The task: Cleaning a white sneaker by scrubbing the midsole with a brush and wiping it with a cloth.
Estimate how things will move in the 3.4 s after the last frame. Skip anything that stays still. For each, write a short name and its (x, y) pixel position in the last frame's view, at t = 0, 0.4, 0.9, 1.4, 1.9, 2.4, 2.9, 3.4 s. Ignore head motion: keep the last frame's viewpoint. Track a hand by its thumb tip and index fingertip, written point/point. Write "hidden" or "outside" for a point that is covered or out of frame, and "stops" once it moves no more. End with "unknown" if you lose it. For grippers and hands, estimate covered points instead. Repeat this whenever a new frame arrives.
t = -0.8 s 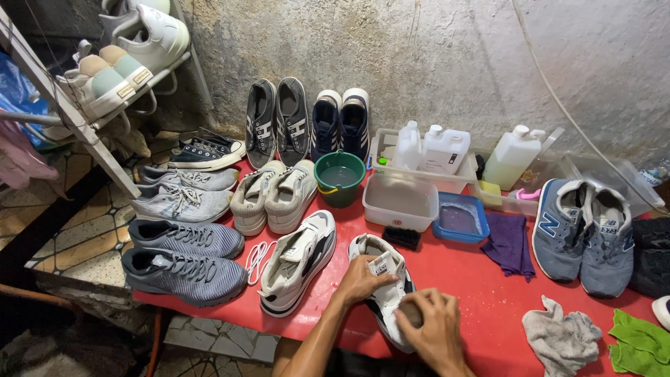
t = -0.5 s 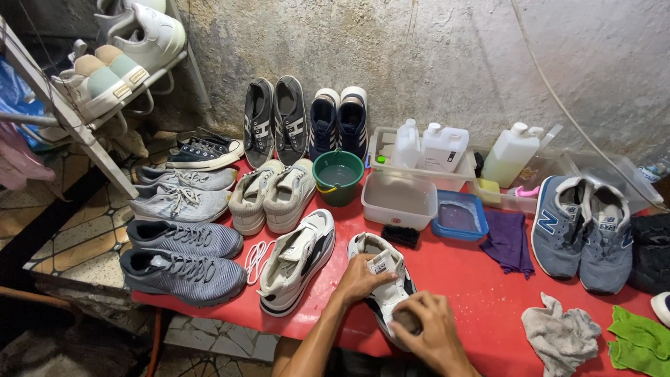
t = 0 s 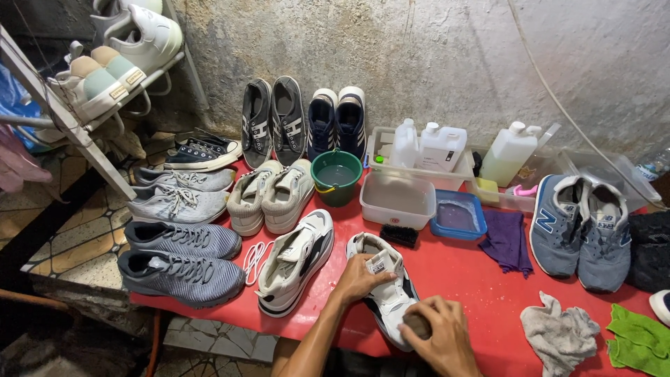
wooden scrub brush: (418, 325) (422, 331) (424, 342) (443, 324) (412, 345) (462, 318) (419, 319) (403, 320)
right hand: (400, 327)/(406, 317) (403, 334)/(410, 322) (407, 343)/(413, 329) (423, 323)/(432, 312) (389, 345)/(395, 327) (444, 316)/(458, 306) (400, 320)/(405, 305) (385, 324)/(390, 312)

